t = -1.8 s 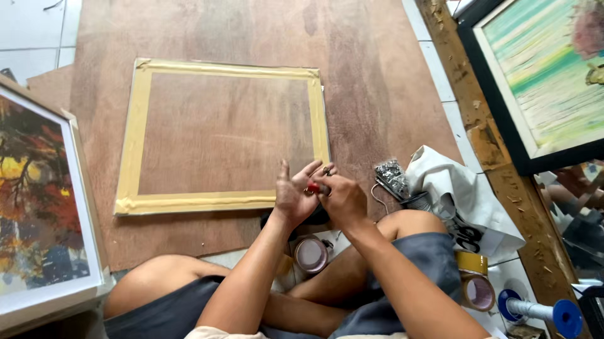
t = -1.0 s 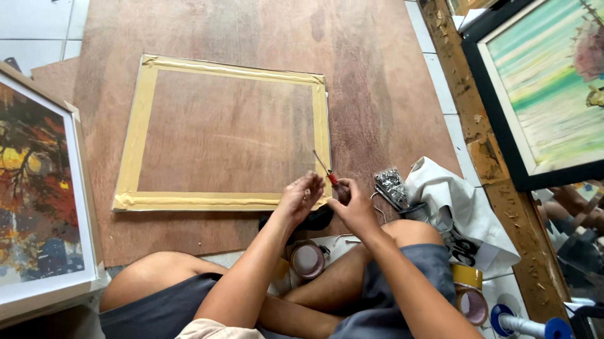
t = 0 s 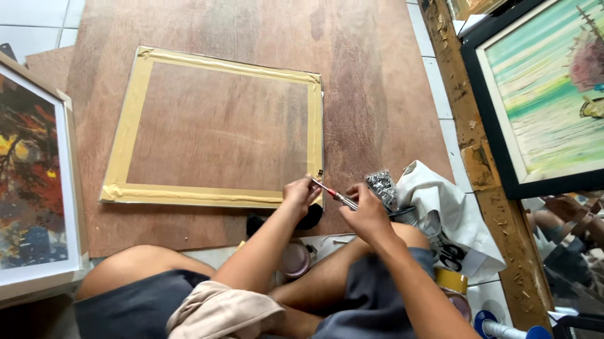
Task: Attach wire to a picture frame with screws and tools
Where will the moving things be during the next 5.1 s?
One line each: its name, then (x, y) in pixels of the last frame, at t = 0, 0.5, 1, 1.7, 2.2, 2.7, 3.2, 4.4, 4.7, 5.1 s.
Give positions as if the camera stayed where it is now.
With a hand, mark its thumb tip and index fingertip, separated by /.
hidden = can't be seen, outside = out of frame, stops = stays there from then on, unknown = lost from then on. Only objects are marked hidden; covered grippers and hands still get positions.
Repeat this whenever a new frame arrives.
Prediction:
red-collared screwdriver: (335, 194) (343, 180) (340, 177) (339, 176) (334, 168) (330, 160) (333, 156) (337, 154) (334, 155) (332, 152)
left hand: (310, 172)/(311, 178) (324, 177)/(322, 176) (327, 177)/(325, 175) (325, 176)/(322, 174) (323, 171)/(321, 172) (325, 174)/(326, 171) (313, 179)/(307, 174) (313, 186)/(315, 167) (317, 191)/(316, 167) (319, 192)/(317, 173)
right hand: (343, 206)/(345, 192) (355, 188)/(347, 179) (353, 184)/(345, 176) (353, 184)/(344, 176) (351, 170)/(341, 171) (339, 156)/(330, 161) (335, 154)/(335, 153) (347, 158)/(346, 149) (335, 149)/(348, 146) (332, 143)/(346, 148)

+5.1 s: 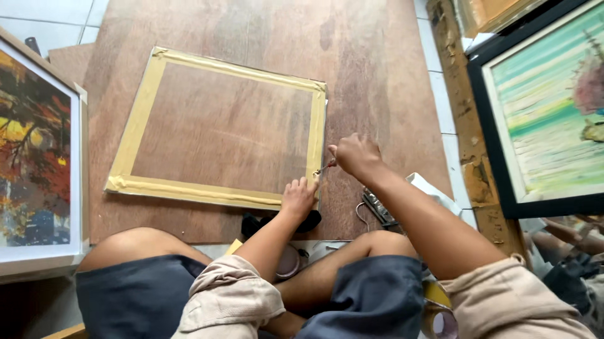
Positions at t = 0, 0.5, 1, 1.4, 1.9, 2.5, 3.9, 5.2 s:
red-collared screwdriver: (330, 163) (329, 168) (332, 166) (335, 168) (331, 172) (330, 174) (334, 174) (365, 166)
left hand: (317, 201)/(317, 181) (318, 202)/(317, 177) (317, 202)/(316, 177) (317, 203)/(316, 177) (317, 202)/(316, 177) (318, 202)/(317, 176) (318, 203)/(317, 177) (309, 186)/(307, 182)
right hand: (331, 154)/(345, 160) (321, 166)/(343, 162) (342, 171)/(331, 153) (345, 174)/(330, 157) (335, 172)/(332, 177) (332, 182)/(332, 182) (340, 176)/(335, 173) (349, 179)/(351, 180)

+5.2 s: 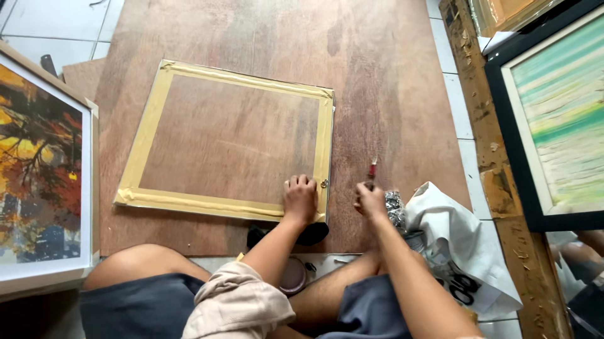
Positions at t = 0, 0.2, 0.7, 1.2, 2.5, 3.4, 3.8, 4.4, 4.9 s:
red-collared screwdriver: (372, 172) (338, 169) (348, 167) (352, 182) (340, 177) (342, 174) (342, 175) (336, 176) (330, 175)
left hand: (314, 194)/(312, 190) (319, 198)/(318, 190) (329, 181)/(330, 177) (322, 180)/(322, 177) stops
right hand: (356, 186)/(357, 187) (330, 182)/(333, 175) (332, 182)/(335, 179) (365, 193)/(361, 180) (354, 179)/(345, 175) (359, 175)/(349, 169) (360, 175)/(348, 169) (340, 175)/(339, 173) (331, 174)/(325, 172)

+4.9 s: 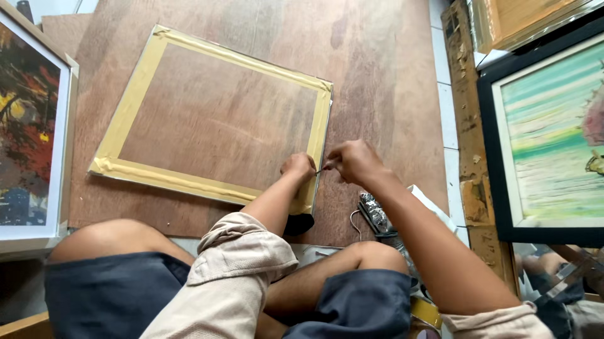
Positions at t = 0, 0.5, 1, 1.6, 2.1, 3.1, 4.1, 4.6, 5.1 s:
right hand: (330, 166)/(324, 164) (331, 163)/(331, 170) (328, 156)/(333, 166) (334, 169)/(339, 152) (335, 174)/(329, 169) (333, 171)/(328, 168) (318, 159)/(332, 161) (328, 168)/(345, 168) (329, 173)/(335, 178)

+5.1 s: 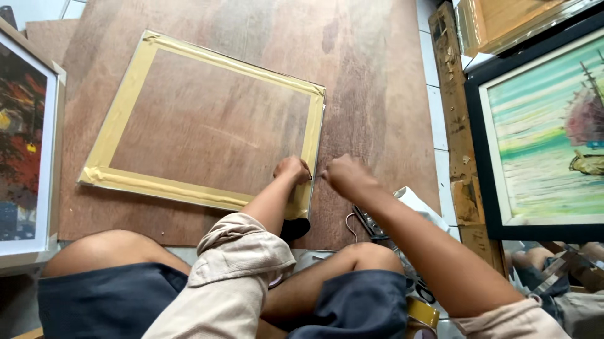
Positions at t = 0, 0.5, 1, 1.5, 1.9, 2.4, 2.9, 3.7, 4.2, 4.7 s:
right hand: (324, 177)/(329, 181) (334, 172)/(332, 173) (334, 173)/(327, 174) (319, 180)/(325, 162) (321, 171)/(331, 159) (331, 173)/(322, 173) (332, 177)/(326, 175) (328, 169)/(325, 173) (329, 163)/(332, 172) (318, 164)/(332, 168)

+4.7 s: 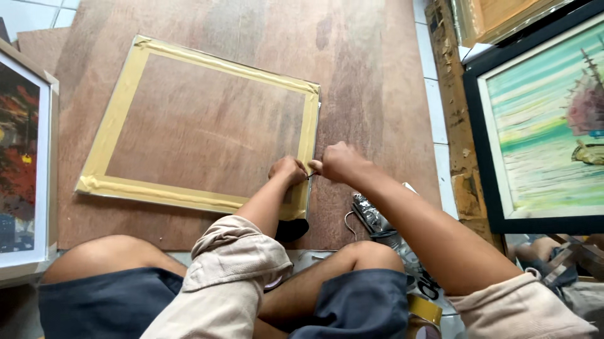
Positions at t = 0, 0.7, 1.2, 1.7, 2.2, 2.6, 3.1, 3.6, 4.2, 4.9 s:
right hand: (310, 163)/(325, 167) (321, 174)/(328, 178) (323, 180)/(324, 184) (322, 181)/(325, 184) (325, 171)/(319, 175) (327, 169)/(322, 175) (328, 177)/(321, 179) (328, 177)/(324, 178) (323, 176)/(321, 183) (326, 175)/(319, 175)

